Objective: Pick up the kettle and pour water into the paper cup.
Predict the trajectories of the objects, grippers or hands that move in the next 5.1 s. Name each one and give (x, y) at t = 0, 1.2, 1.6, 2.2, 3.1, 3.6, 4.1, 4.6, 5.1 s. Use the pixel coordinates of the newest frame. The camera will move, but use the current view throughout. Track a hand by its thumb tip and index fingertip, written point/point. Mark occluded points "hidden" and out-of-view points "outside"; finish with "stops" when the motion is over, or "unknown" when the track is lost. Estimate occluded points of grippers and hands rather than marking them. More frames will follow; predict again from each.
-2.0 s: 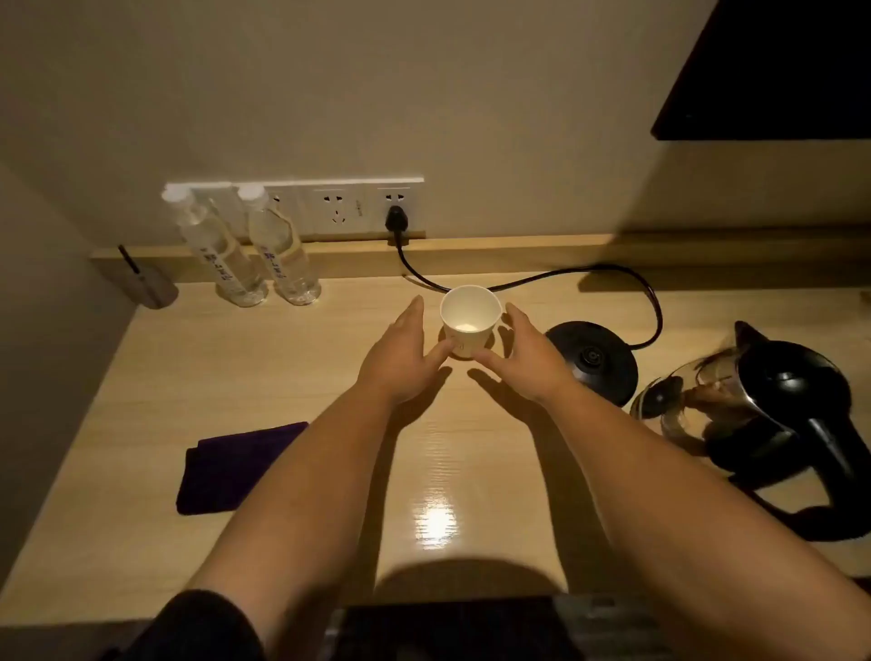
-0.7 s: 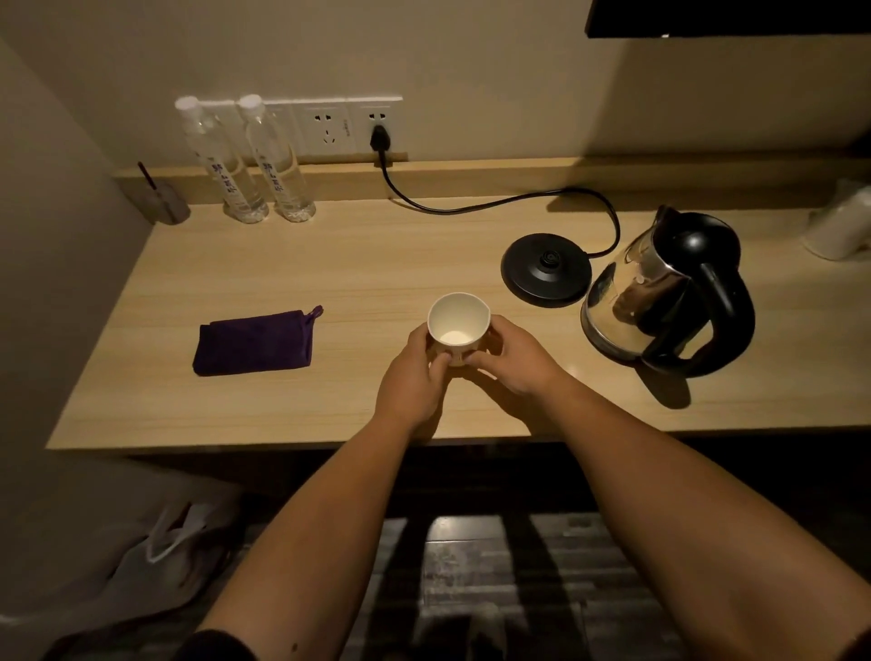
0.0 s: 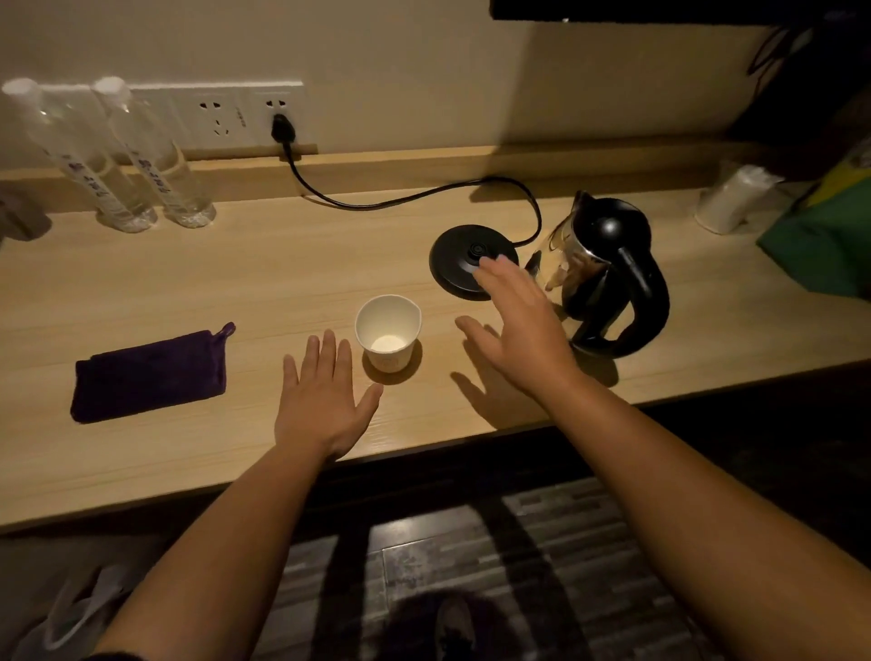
steel electric kettle with black handle: (599, 273) (520, 289) (515, 301) (506, 291) (513, 282) (516, 277) (515, 277) (520, 274) (510, 288)
right hand: (460, 314)/(475, 262) (555, 277)/(574, 220) (491, 282)/(479, 222) (440, 272)/(432, 224) (431, 269)/(425, 225) (429, 263)/(424, 221) (426, 265)/(421, 225) (428, 261)/(423, 219) (465, 259)/(452, 211)

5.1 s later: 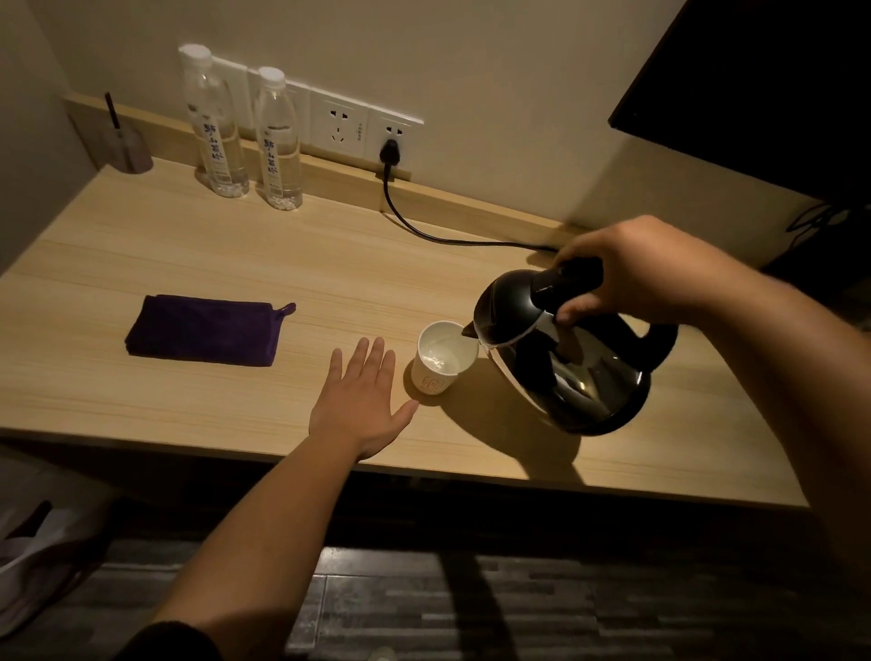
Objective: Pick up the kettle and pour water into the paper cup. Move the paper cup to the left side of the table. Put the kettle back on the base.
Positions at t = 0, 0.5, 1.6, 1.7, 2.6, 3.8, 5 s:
white paper cup: (444, 356) (444, 356) (444, 356) (444, 356) (403, 228) (401, 220) (401, 220)
steel electric kettle with black handle: (565, 349) (604, 363) (624, 380) (624, 380) (624, 380) (624, 380) (612, 370)
left hand: (415, 395)/(389, 344) (415, 397)/(389, 346) (414, 379)/(389, 335) (413, 377)/(393, 333) (395, 249)/(389, 222) (389, 253)/(378, 219) (394, 343)/(367, 307)
right hand: (558, 312)/(552, 268) (663, 362)/(696, 330) (507, 414)/(527, 373) (468, 410)/(494, 370) (397, 250)/(409, 220) (401, 251)/(430, 221) (669, 375)/(702, 348)

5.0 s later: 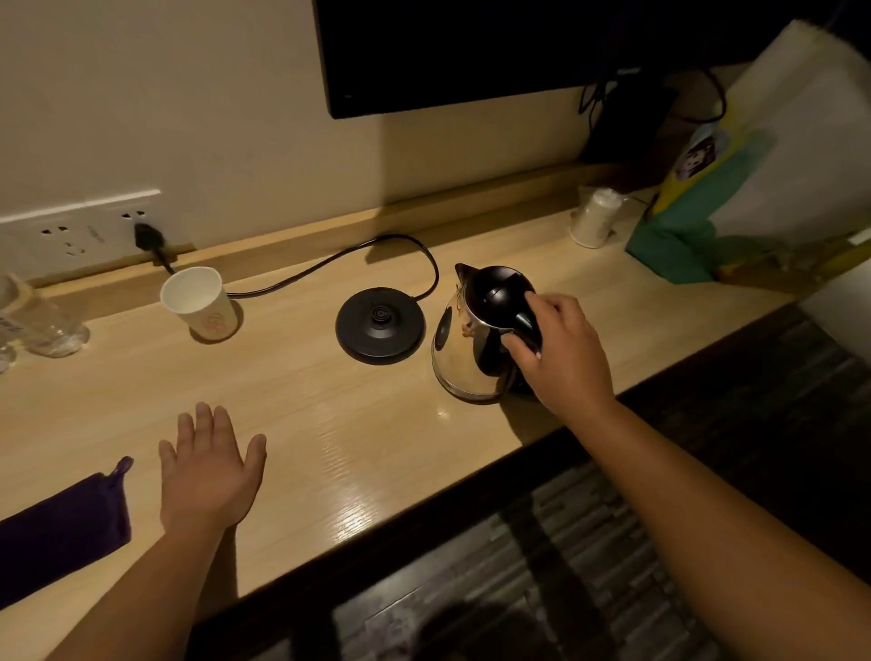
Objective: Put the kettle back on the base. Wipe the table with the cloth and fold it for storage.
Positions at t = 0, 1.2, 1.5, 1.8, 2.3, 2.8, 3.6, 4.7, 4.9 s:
steel electric kettle with black handle: (485, 331) (389, 290) (390, 289) (391, 289) (392, 286) (396, 292) stops
purple cloth: (61, 534) (61, 534) (61, 534) (61, 534) (61, 534) (61, 534) (61, 534) (105, 623) (10, 592)
left hand: (255, 435)/(213, 409) (253, 431)/(211, 405) (252, 432)/(211, 406) (252, 433)/(210, 405) (254, 430)/(213, 405) (233, 459)/(183, 419) outside outside outside
right hand: (506, 338)/(524, 295) (392, 275)/(414, 239) (391, 275)/(414, 239) (389, 275)/(415, 239) (388, 275)/(416, 238) (287, 409)/(284, 349) outside outside outside

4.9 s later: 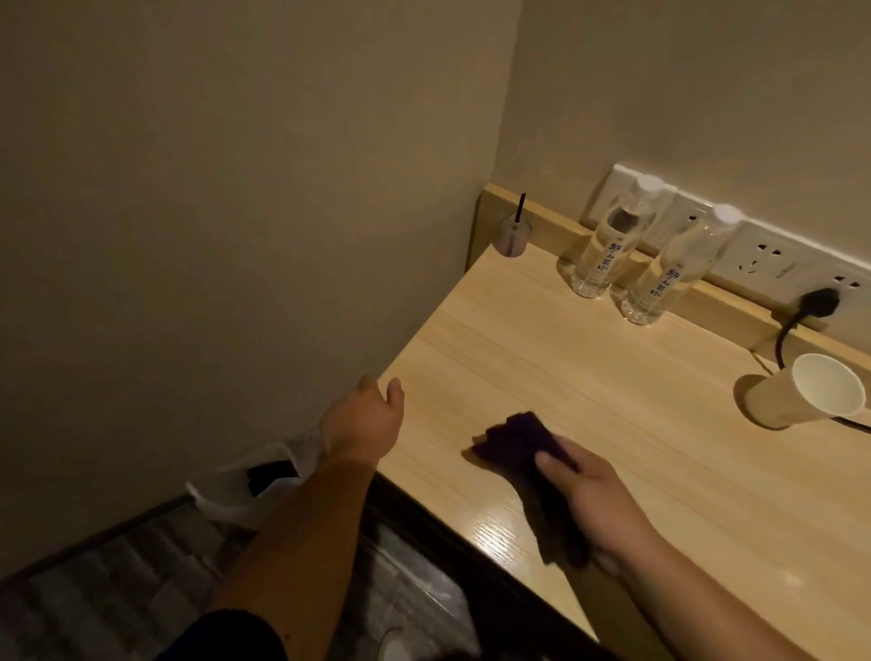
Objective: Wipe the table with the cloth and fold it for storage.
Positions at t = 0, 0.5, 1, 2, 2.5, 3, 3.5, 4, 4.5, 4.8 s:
purple cloth: (531, 470) (483, 288) (483, 464) (571, 304) (596, 557) (716, 539) (667, 363) outside outside (802, 483)
left hand: (391, 378)/(367, 388) (391, 379)/(372, 390) (392, 378)/(371, 388) (391, 377)/(367, 384) (392, 377)/(363, 380) (499, 434)/(467, 399) (509, 438)/(470, 402) (511, 445)/(470, 405) stops
right hand: (532, 456)/(518, 433) (456, 301)/(450, 281) (455, 508)/(442, 470) (541, 320)/(541, 292) (567, 599)/(550, 550) (752, 507)/(716, 500) (641, 377)/(636, 344) outside/(663, 656) outside (787, 497)/(777, 451)

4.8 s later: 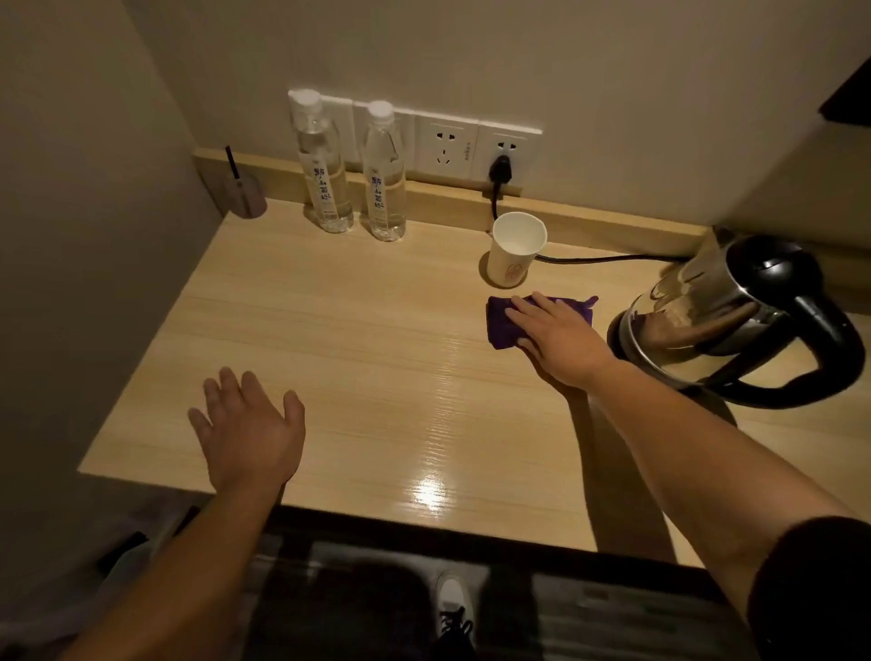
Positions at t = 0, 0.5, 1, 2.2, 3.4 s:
purple cloth: (538, 320) (578, 410) (591, 582) (382, 389) (337, 400)
left hand: (286, 396)/(242, 380) (287, 396)/(242, 378) (325, 455)/(297, 407) (314, 372)/(326, 359) (259, 458)/(282, 406)
right hand: (525, 335)/(510, 303) (561, 436)/(544, 402) (616, 612)/(582, 583) (449, 398)/(438, 387) (362, 467)/(386, 422)

